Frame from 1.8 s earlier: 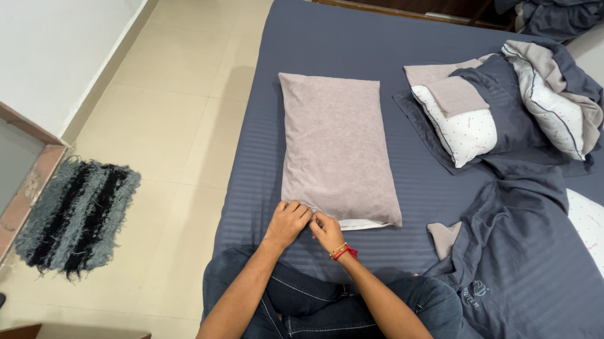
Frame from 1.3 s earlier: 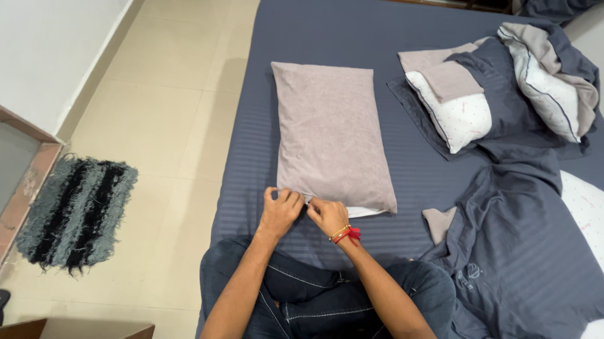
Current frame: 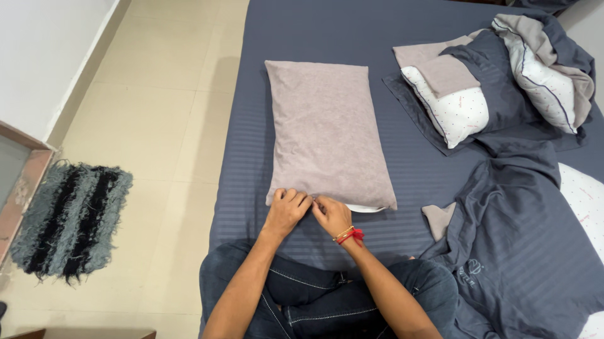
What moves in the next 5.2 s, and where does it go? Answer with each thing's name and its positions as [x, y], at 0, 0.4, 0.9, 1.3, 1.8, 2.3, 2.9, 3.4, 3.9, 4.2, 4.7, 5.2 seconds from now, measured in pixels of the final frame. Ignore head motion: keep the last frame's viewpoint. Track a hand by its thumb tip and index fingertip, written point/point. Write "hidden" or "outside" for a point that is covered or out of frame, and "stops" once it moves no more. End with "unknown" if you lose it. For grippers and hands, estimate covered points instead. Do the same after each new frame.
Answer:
pillow in mauve cover: [327, 133] [327, 132] [327, 135] [317, 135] [321, 139] [322, 172] [320, 164] [322, 170] [321, 166] [320, 173] [320, 167] [321, 168]
left hand: [307, 203]/[309, 197] [301, 200]/[306, 195] [343, 203]/[342, 198] [315, 202]/[319, 196] [317, 212]/[322, 206] [332, 216]/[317, 185] [324, 184]/[317, 155] [326, 196]/[317, 167] [326, 128]/[320, 109] [326, 129]/[319, 112] [325, 128]/[317, 110] [324, 128]/[317, 107]
right hand: [311, 204]/[315, 204] [350, 208]/[354, 210] [349, 203]/[350, 206] [377, 204]/[379, 206] [353, 212]/[351, 205] [340, 204]/[347, 187] [323, 181]/[329, 161] [324, 193]/[331, 173] [330, 128]/[336, 112] stops

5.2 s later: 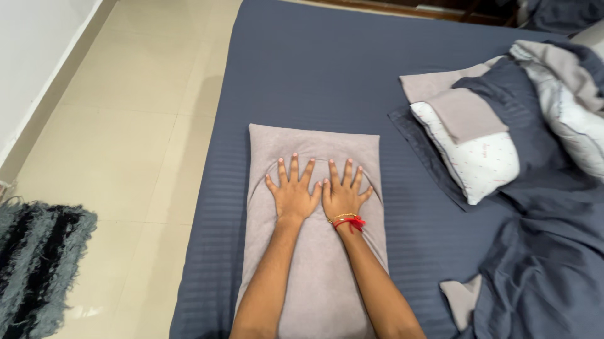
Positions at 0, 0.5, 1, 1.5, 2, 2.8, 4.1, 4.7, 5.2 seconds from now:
pillow in mauve cover: [314, 231] [312, 245] [316, 245] [314, 229] [318, 241] outside outside outside outside
left hand: [319, 184]/[311, 160] [321, 302]/[307, 251] outside/[303, 263] [313, 328]/[303, 249] [316, 332]/[305, 266] outside outside outside [258, 314]/[245, 301]
right hand: [326, 181]/[331, 162] [310, 261]/[328, 223] [305, 329]/[330, 261] [307, 311]/[329, 245] [309, 314]/[334, 253] outside outside outside [362, 337]/outside

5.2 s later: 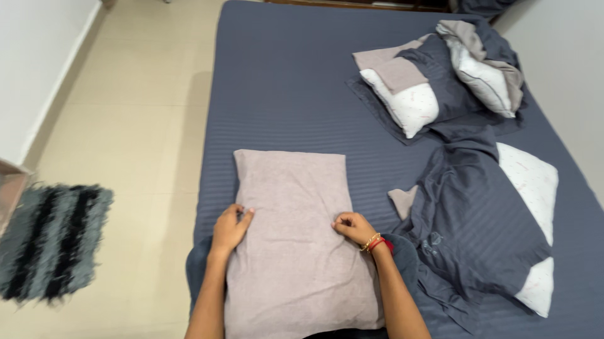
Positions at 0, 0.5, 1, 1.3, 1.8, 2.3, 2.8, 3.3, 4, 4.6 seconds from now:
pillow in mauve cover: [295, 240] [305, 238] [293, 237] [290, 223] [296, 227] [295, 240] [293, 237] [291, 237] [297, 251] [297, 250]
left hand: [252, 211]/[242, 210] [244, 219]/[243, 219] [228, 199]/[233, 205] [228, 191]/[233, 194] [233, 193]/[227, 192] [257, 214]/[254, 215] [279, 247]/[273, 240] [282, 267]/[275, 253] [279, 305]/[271, 300] [250, 264]/[243, 261]
right hand: [333, 223]/[340, 230] [363, 211]/[364, 216] [351, 195]/[352, 198] [353, 188]/[354, 193] [351, 192]/[358, 195] [335, 204]/[342, 200] [317, 226]/[316, 212] [310, 257]/[312, 242] [333, 289]/[339, 283] [354, 255]/[358, 247]

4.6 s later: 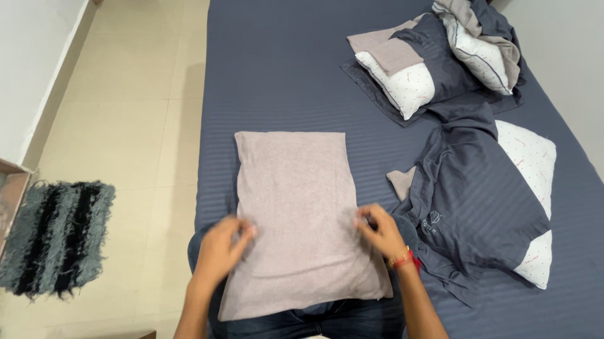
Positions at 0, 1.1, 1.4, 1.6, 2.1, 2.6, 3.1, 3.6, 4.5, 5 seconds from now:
pillow in mauve cover: [298, 220] [282, 150] [281, 146] [281, 141] [293, 126] [293, 135] [294, 130] [298, 127] [295, 117] [293, 114]
left hand: [253, 233]/[246, 232] [237, 156]/[231, 165] [230, 161]/[222, 173] [236, 168]/[234, 180] [242, 145]/[238, 151] [242, 169]/[237, 182] [294, 157]/[280, 134] [304, 167]/[293, 143] [305, 88]/[293, 68] [303, 97]/[291, 79]
right hand: [355, 223]/[358, 216] [337, 160]/[341, 164] [338, 156]/[345, 159] [336, 155]/[341, 163] [353, 142]/[353, 152] [352, 158]/[359, 173] [314, 159]/[324, 137] [305, 170]/[310, 149] [307, 94]/[312, 79] [306, 93]/[309, 80]

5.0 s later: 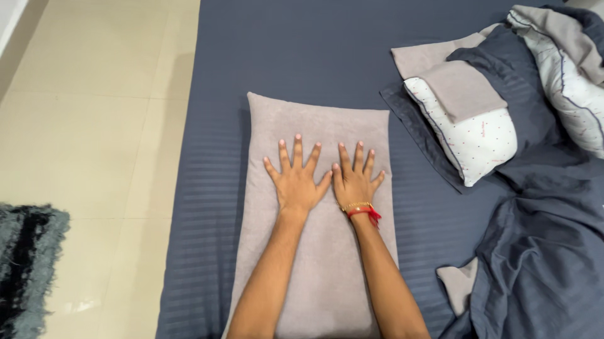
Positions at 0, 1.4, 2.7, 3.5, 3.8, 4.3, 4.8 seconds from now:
pillow in mauve cover: [317, 215] [312, 215] outside outside outside stops
dark blue pillowcase with logo: [545, 273] [545, 273] [545, 273] [523, 309] [492, 315] [383, 288] [293, 276]
left hand: [330, 173]/[317, 144] [327, 175]/[313, 146] outside/[324, 330] outside/[362, 330] outside/[412, 331] [299, 324]/[309, 317] [175, 311]/[142, 284]
right hand: [333, 163]/[340, 143] [330, 170]/[338, 149] outside [486, 335]/[482, 330] outside outside outside/[373, 325]

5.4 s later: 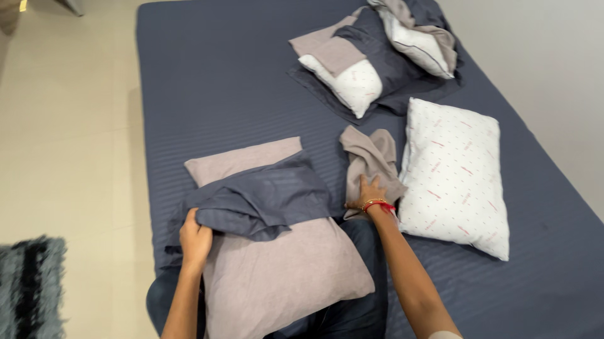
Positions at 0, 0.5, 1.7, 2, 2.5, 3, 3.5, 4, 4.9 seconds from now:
dark blue pillowcase with logo: [257, 201] [265, 192] [256, 173] [223, 93] [237, 178] [229, 175] [226, 178] [239, 170] [229, 138]
taupe pillow cover: [372, 169] [428, 158] [463, 168] stops
left hand: [206, 216]/[203, 206] [266, 182]/[270, 171] [193, 184]/[191, 167] [140, 96]/[134, 88] [181, 204]/[184, 200] [192, 201]/[190, 189] [180, 197]/[172, 178] [163, 172]/[160, 173] [191, 174]/[186, 172]
right hand: [349, 197]/[355, 178] [474, 161]/[477, 152] [281, 155]/[286, 163] [265, 55]/[269, 43] [324, 150]/[327, 151] [274, 184]/[273, 177] [278, 167]/[271, 149] [295, 141]/[294, 137] [305, 161]/[303, 149]

